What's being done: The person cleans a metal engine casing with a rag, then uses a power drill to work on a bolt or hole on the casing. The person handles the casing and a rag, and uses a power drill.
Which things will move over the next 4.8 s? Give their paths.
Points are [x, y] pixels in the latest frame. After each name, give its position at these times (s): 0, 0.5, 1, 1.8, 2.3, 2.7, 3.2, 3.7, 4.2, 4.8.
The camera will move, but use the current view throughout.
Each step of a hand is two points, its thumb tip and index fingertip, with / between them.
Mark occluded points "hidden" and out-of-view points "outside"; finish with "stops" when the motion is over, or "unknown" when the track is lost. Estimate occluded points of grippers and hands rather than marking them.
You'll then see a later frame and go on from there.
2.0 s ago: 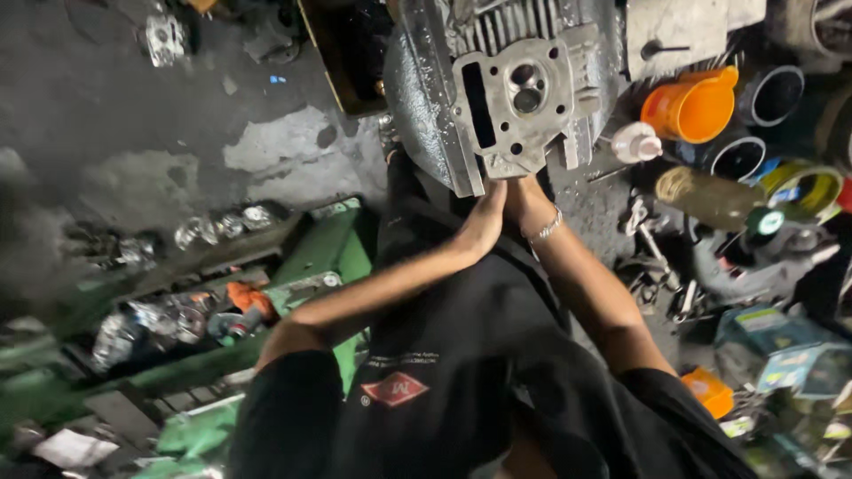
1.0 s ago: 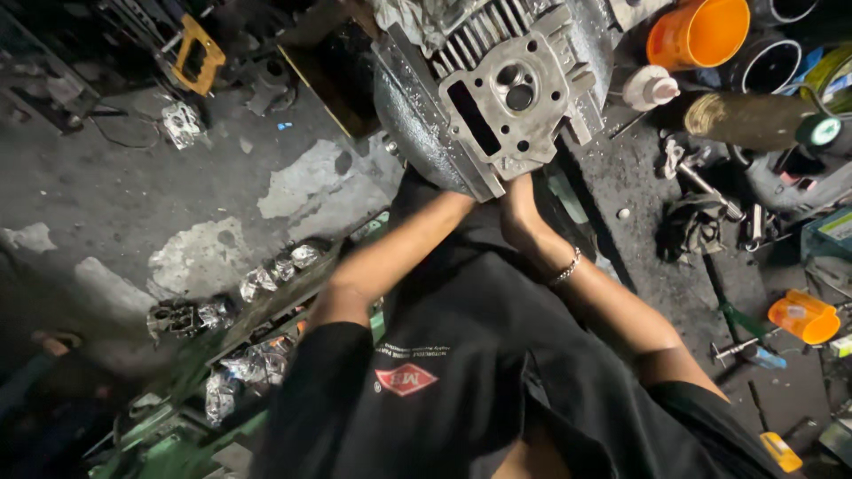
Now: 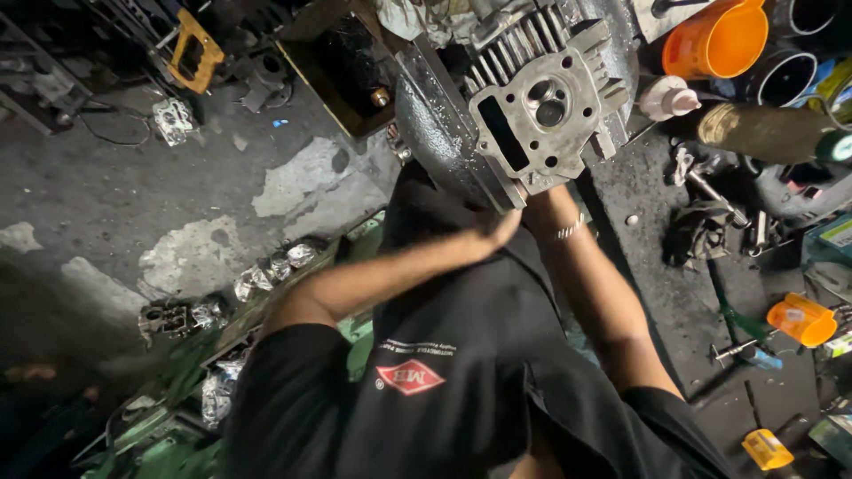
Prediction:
metal engine cylinder head: [538, 114] [538, 114] [538, 114] [522, 121] [501, 81] [500, 107] [484, 74] [493, 109] [501, 92] [508, 118]
steel vise handle: hidden hidden hidden [379, 149] [373, 117] [374, 135] [406, 126] [401, 186] [343, 104] [343, 104]
right hand: [522, 141]/[505, 130] [523, 150]/[506, 140] [530, 154]/[515, 146] [556, 180]/[527, 128] [511, 135]/[497, 116] [499, 154]/[492, 121] [500, 113]/[484, 95] [492, 149]/[476, 127] [507, 138]/[488, 106] [528, 171]/[522, 132]

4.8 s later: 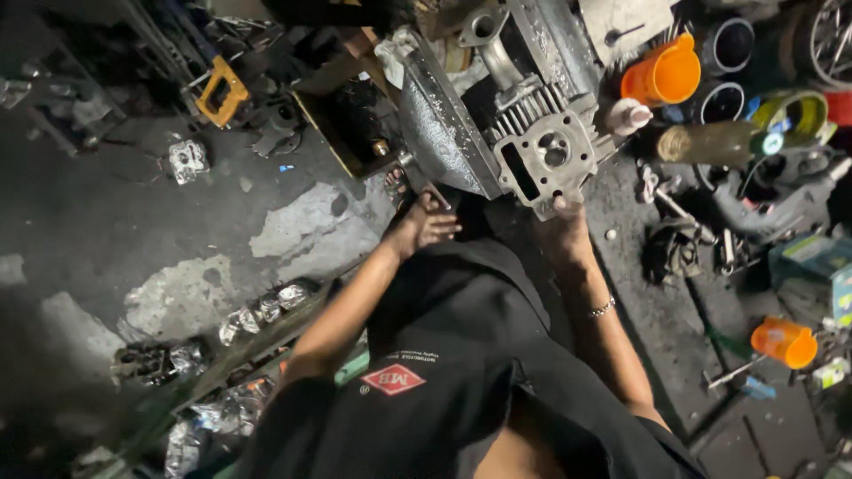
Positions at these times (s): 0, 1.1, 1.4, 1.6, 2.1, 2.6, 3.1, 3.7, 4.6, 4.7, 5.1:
metal engine cylinder head: [546, 157] [522, 136] [504, 90] stops
steel vise handle: [383, 165] [437, 201] [412, 149] [372, 134] stops
dirty striped rag: [676, 250] [676, 250] [676, 250] [676, 250] [676, 250] [665, 334] [701, 322] stops
gray corded power drill: [772, 202] [772, 202] [772, 202] [772, 202] [772, 202] [772, 202] [759, 281] [825, 311] [841, 443] [808, 446] [666, 383]
left hand: [428, 192]/[442, 208] [484, 239]/[483, 234] [474, 194]/[470, 186] [487, 221]/[478, 213] [637, 311]/[647, 294] [671, 359]/[706, 364] [700, 283]/[753, 267] [791, 333]/outside [781, 471]/[795, 429] [732, 455]/[746, 420] [622, 384]/[631, 340]
right hand: [558, 204]/[549, 174] [534, 192]/[540, 162] [585, 263]/[598, 242] [601, 320]/[600, 311] [669, 370]/[667, 361] [691, 353]/[687, 343] [730, 400]/[740, 393] [715, 418]/[714, 408] outside outside/[844, 423] [621, 401]/[662, 348]

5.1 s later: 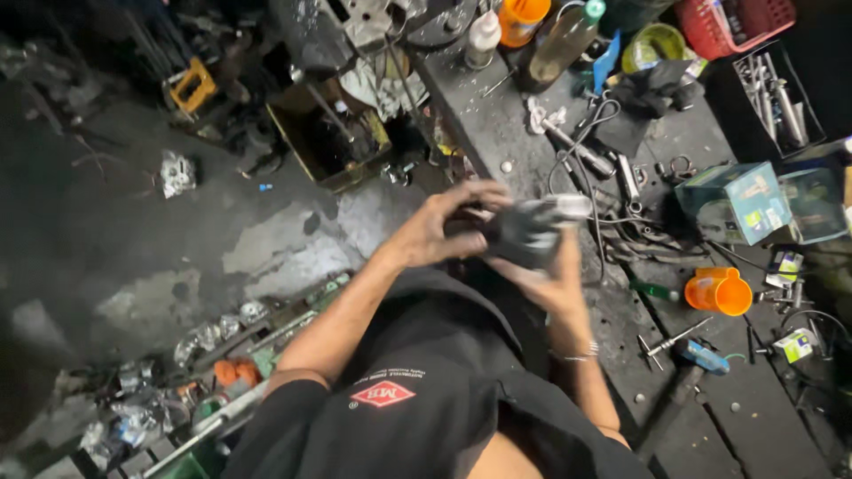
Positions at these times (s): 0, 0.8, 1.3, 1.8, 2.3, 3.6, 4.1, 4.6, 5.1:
gray corded power drill: [530, 233] [415, 181] [414, 170] [435, 163] [427, 148] [428, 146] [427, 144] stops
left hand: [485, 235]/[493, 196] [425, 172]/[421, 153] [414, 162]/[414, 144] [439, 153]/[434, 140] [433, 134]/[426, 122] [435, 134]/[430, 122] [435, 124]/[428, 116] [428, 124]/[421, 118] [427, 111]/[420, 120]
right hand: [499, 266]/[532, 210] [442, 207]/[437, 198] [434, 204]/[433, 199] [453, 189]/[462, 196] [452, 181]/[460, 201] [455, 186]/[457, 198] [432, 181]/[451, 186] [450, 150]/[440, 176] [434, 179]/[439, 180]

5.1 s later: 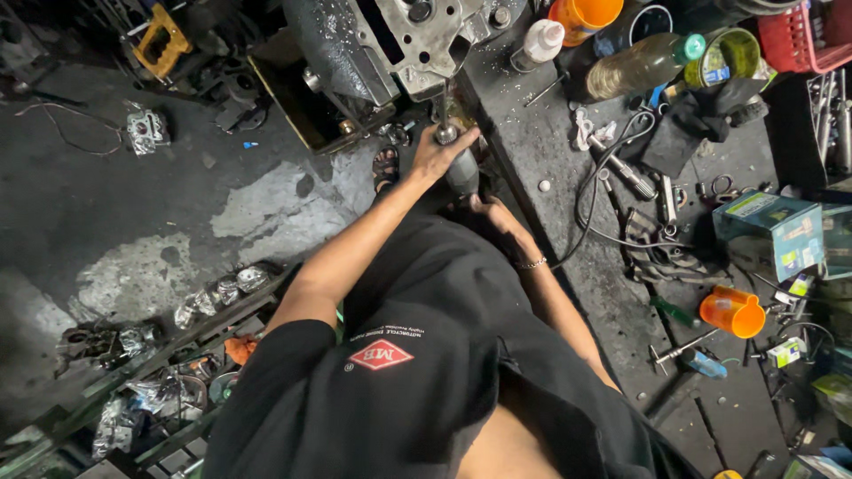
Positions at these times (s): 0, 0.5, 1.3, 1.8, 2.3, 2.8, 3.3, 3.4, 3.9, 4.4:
gray corded power drill: [459, 166] [458, 166] [457, 164] [456, 165] [457, 166] [471, 169] [468, 171] [468, 170] [471, 170] [476, 171]
left hand: [475, 137]/[465, 143] [469, 133]/[465, 138] [468, 132]/[463, 140] [466, 132]/[462, 138] [468, 131]/[463, 138] [471, 114]/[467, 101] [449, 93]/[453, 107] [449, 93]/[453, 106] [449, 92]/[469, 95] [447, 89]/[474, 75]

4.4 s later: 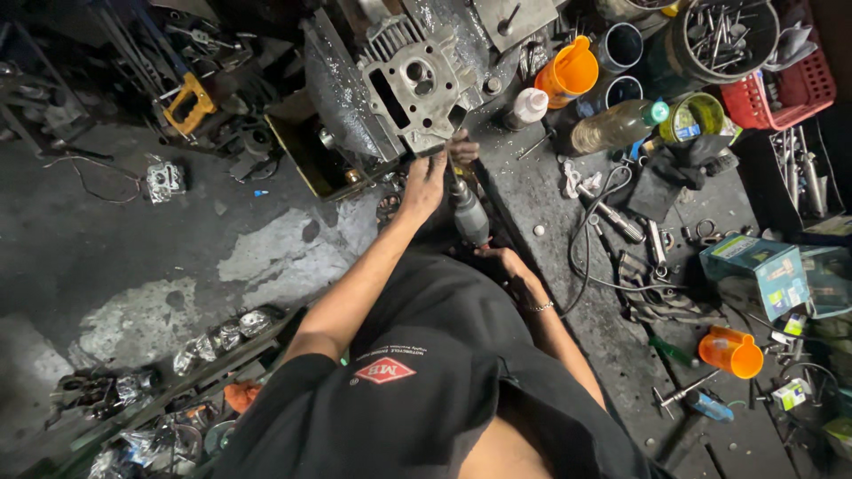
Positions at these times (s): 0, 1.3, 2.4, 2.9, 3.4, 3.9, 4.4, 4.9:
left hand: [441, 146]/[464, 133] [440, 151]/[449, 142] [437, 154]/[454, 156] [441, 159]/[463, 168] [470, 229]/[474, 193] [466, 216]/[469, 188] stops

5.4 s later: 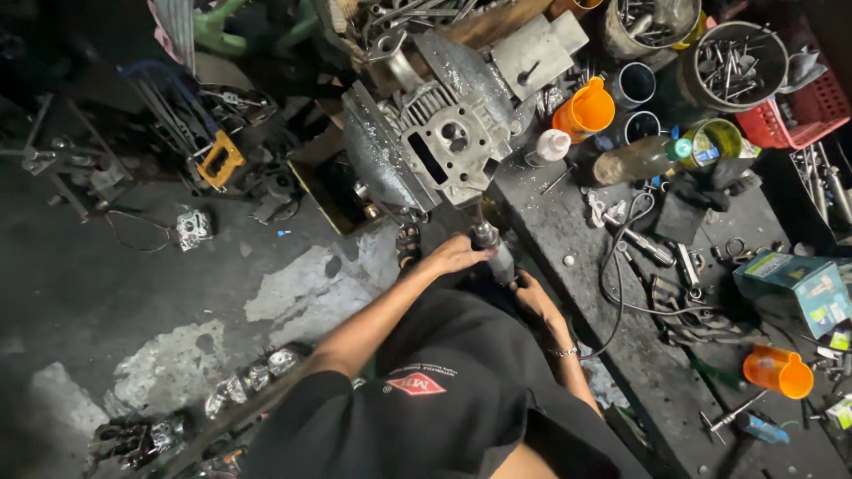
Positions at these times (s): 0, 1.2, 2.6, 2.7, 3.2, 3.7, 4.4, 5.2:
left hand: [493, 256]/[495, 239] [479, 277]/[476, 248] [470, 254]/[481, 258] [471, 256]/[477, 256] [476, 258]/[481, 246] [473, 250]/[475, 239] [477, 249]/[479, 234] [478, 248]/[484, 239]
right hand: [506, 283]/[507, 266] [502, 305]/[497, 294] [500, 295]/[496, 289] [500, 296]/[496, 286] [508, 299]/[499, 294] [510, 289]/[502, 280] [515, 290]/[504, 280] [513, 288]/[503, 273]

